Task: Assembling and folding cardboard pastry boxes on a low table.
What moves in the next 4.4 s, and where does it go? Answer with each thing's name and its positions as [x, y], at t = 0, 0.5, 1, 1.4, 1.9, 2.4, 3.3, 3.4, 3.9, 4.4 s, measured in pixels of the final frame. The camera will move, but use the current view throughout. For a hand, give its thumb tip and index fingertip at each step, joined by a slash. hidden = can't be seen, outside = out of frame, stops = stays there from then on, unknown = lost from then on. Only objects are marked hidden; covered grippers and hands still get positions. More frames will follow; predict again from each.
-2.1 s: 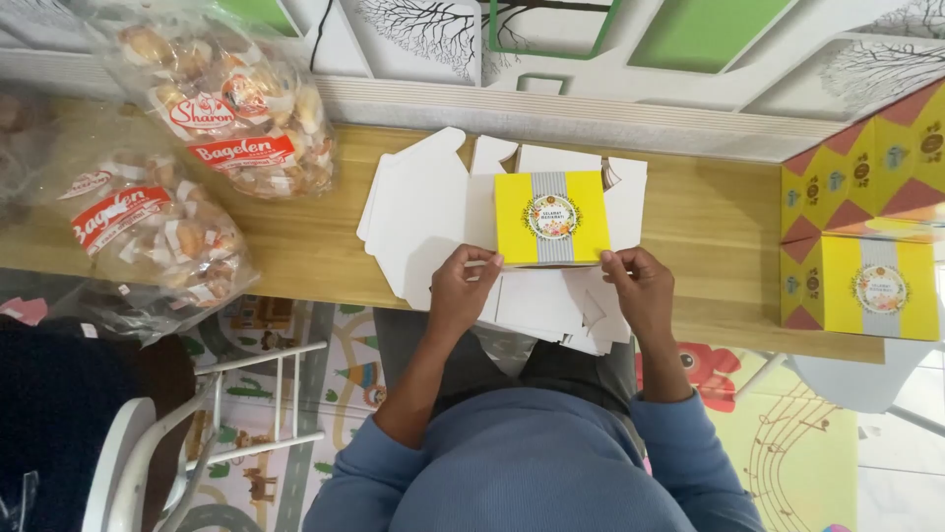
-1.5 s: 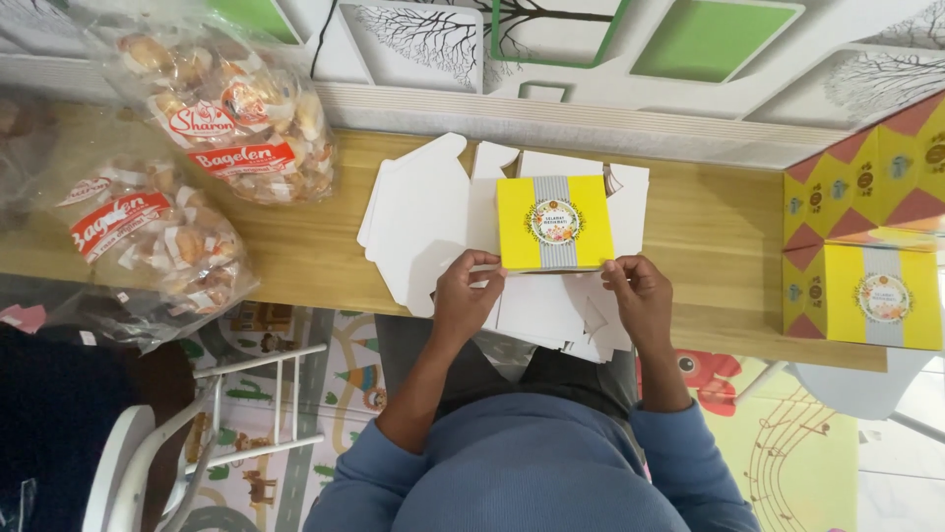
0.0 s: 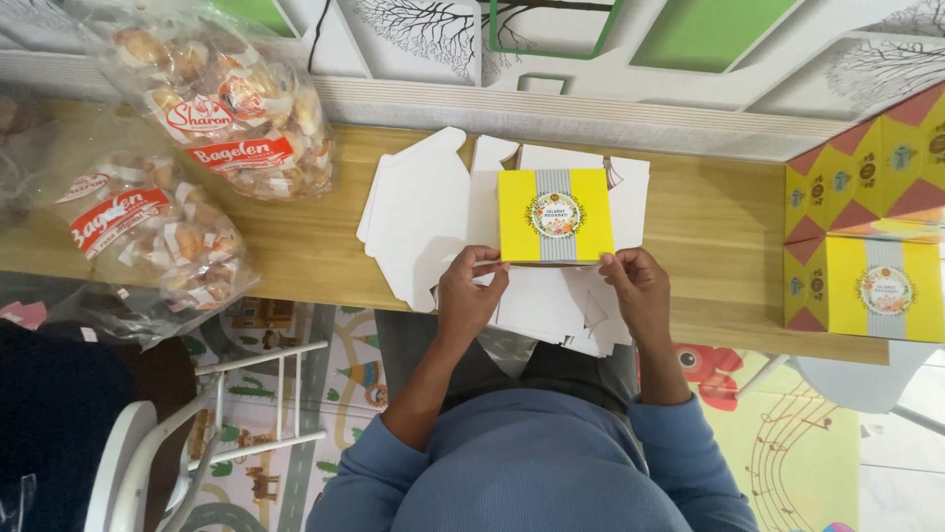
left hand: [506, 268]/[496, 254] [508, 268]/[499, 255] [570, 292]/[573, 261] [576, 291]/[570, 274] [534, 288]/[534, 260] [527, 287]/[524, 277] [506, 275]/[505, 257] [502, 271]/[501, 252] [491, 270]/[495, 249] [489, 275]/[499, 250]
right hand: [607, 257]/[611, 263] [608, 255]/[613, 262] [608, 253]/[613, 260] [603, 255]/[612, 260] [588, 253]/[597, 239] [507, 251]/[503, 243] [509, 249]/[494, 238] [510, 247]/[495, 237] [511, 247]/[498, 242] [525, 252]/[519, 248]

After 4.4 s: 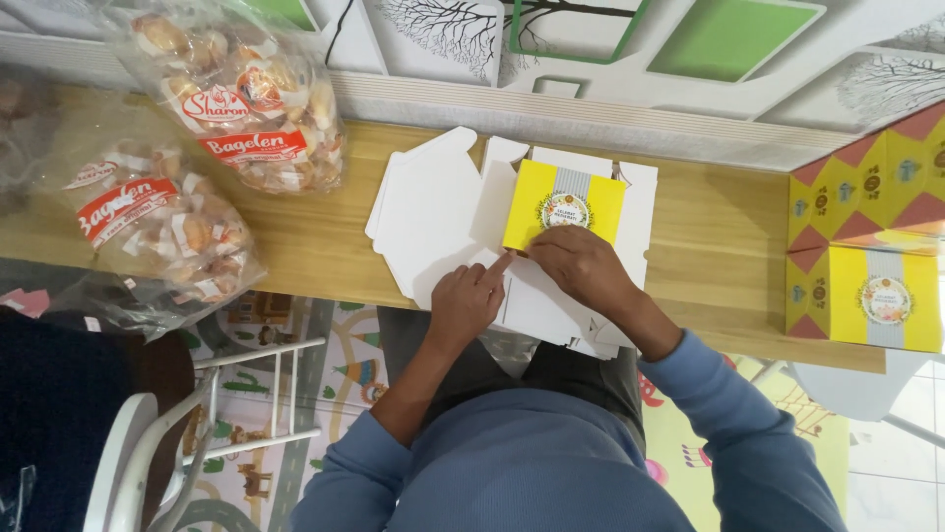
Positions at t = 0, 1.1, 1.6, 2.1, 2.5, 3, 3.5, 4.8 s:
left hand: [498, 278]/[510, 253] [509, 248]/[500, 249] [511, 252]/[505, 259] [510, 255]/[501, 255] [535, 247]/[503, 218] [540, 247]/[506, 210] [517, 242]/[503, 209] [544, 264]/[545, 256]
right hand: [536, 256]/[530, 252] [617, 267]/[620, 266] [611, 260]/[618, 265] [612, 258]/[622, 257] [592, 254]/[614, 237] [592, 255]/[609, 229] [602, 258]/[614, 230] [576, 270]/[572, 260]

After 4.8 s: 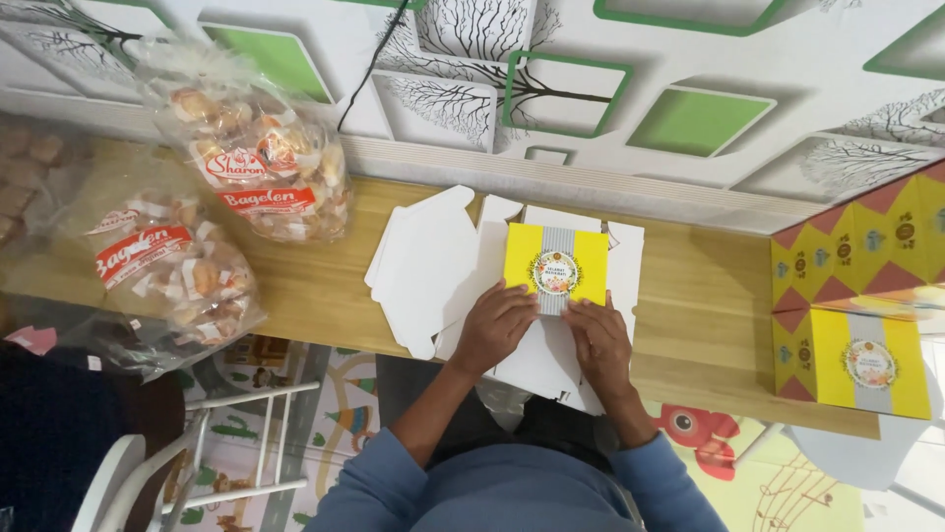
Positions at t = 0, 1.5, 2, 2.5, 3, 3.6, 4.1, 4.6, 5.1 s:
yellow pastry box with floral label: [555, 270] [562, 316] [564, 327] [562, 338] [562, 337] [552, 341] [551, 326] [568, 320] [558, 333]
left hand: [538, 315]/[539, 307] [573, 351]/[588, 314] [517, 305]/[527, 285] [519, 323]/[524, 297] [540, 324]/[528, 298] [507, 313]/[510, 299] [520, 343]/[499, 277] [550, 364]/[545, 352] [518, 313]/[522, 300]
right hand: [569, 320]/[565, 311] [613, 324]/[611, 282] [628, 333]/[613, 293] [626, 350]/[609, 309] [589, 337]/[601, 308] [636, 335]/[596, 296] [572, 358]/[599, 307] [575, 352]/[589, 334] [564, 359]/[608, 298]

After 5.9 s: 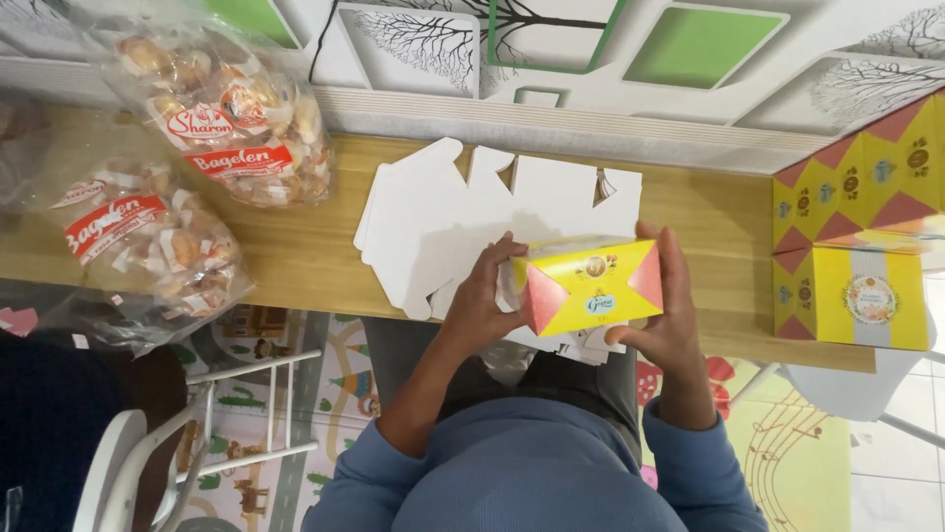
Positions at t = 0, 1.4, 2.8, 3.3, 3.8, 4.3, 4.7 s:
yellow pastry box with floral label: [588, 285] [565, 273] [570, 248] [557, 242] stops
left hand: [539, 316]/[521, 252] [529, 258]/[528, 239] [532, 268]/[519, 237] [518, 233]/[504, 183] [525, 219]/[506, 182] [537, 302]/[536, 289] [537, 294]/[538, 288]
right hand: [600, 341]/[671, 229] [604, 256]/[609, 235] [639, 249]/[627, 231] [638, 226]/[636, 175] [657, 213]/[648, 177] [551, 308]/[558, 290] [551, 298]/[554, 290]

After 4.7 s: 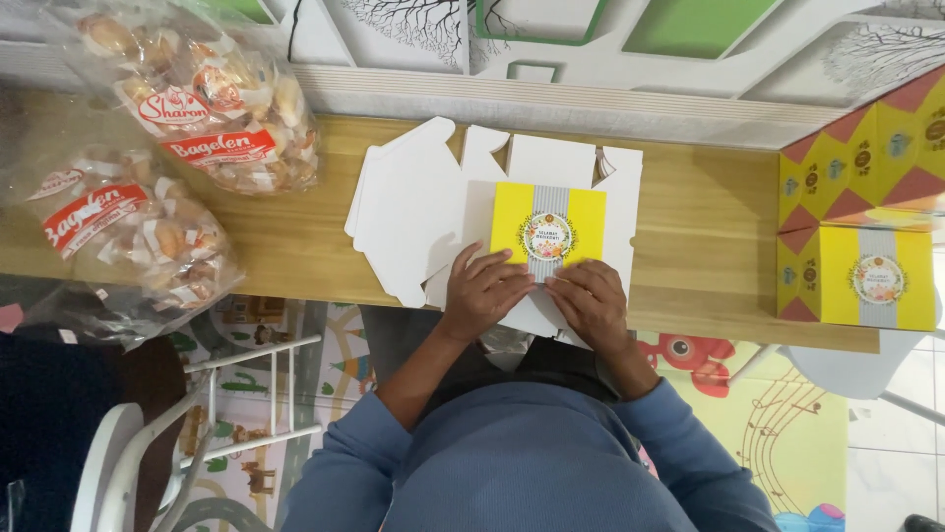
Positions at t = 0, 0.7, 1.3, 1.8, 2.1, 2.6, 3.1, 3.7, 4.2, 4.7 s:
yellow pastry box with floral label: [548, 235] [545, 236] [548, 233] [580, 234] [646, 242] [932, 319] [919, 297] [915, 289] [918, 286] [918, 281]
left hand: [531, 284]/[531, 277] [509, 283]/[510, 275] [493, 283]/[503, 262] [535, 311]/[524, 252] [554, 326]/[558, 269] [528, 310]/[526, 273] stops
right hand: [545, 288]/[548, 280] [562, 288]/[566, 285] [590, 292]/[581, 276] [650, 280]/[631, 253] [730, 274]/[709, 259] outside outside outside [849, 317]/[892, 318] [877, 348]/[933, 358]

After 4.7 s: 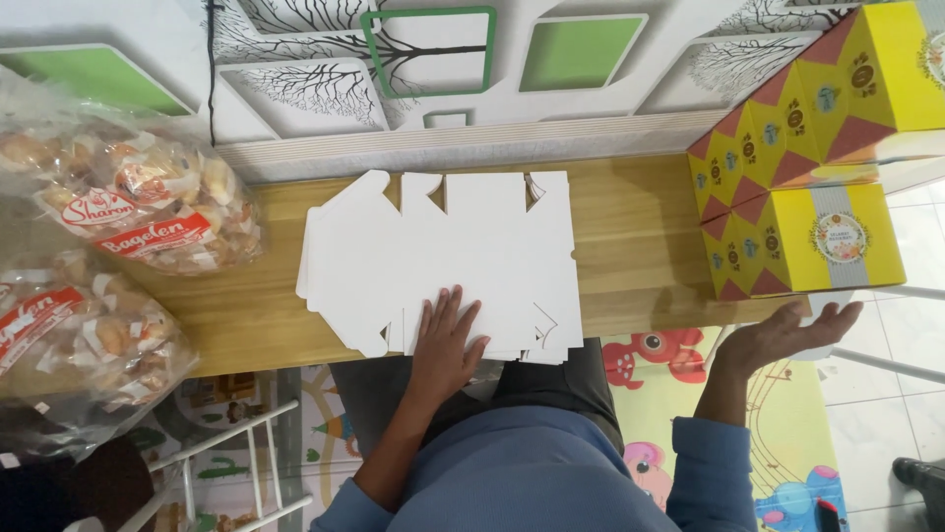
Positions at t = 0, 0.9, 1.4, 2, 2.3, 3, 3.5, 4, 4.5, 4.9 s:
yellow pastry box with floral label: [824, 239] [822, 239] [803, 239] stops
left hand: [487, 339]/[476, 304] [487, 340]/[476, 304] [486, 339]/[475, 305] [461, 364]/[450, 297] [460, 360]/[455, 315] [449, 312]/[445, 309] [449, 297]/[439, 280] [462, 305]/[452, 294] stops
right hand: [805, 307]/[854, 306] [774, 282]/[852, 292] [781, 278]/[862, 291] [492, 362]/[493, 301] [496, 363]/[491, 308] [506, 297]/[503, 279] [504, 291]/[520, 250] [467, 308]/[498, 257] [504, 304]/[520, 246] [531, 301]/[539, 247]

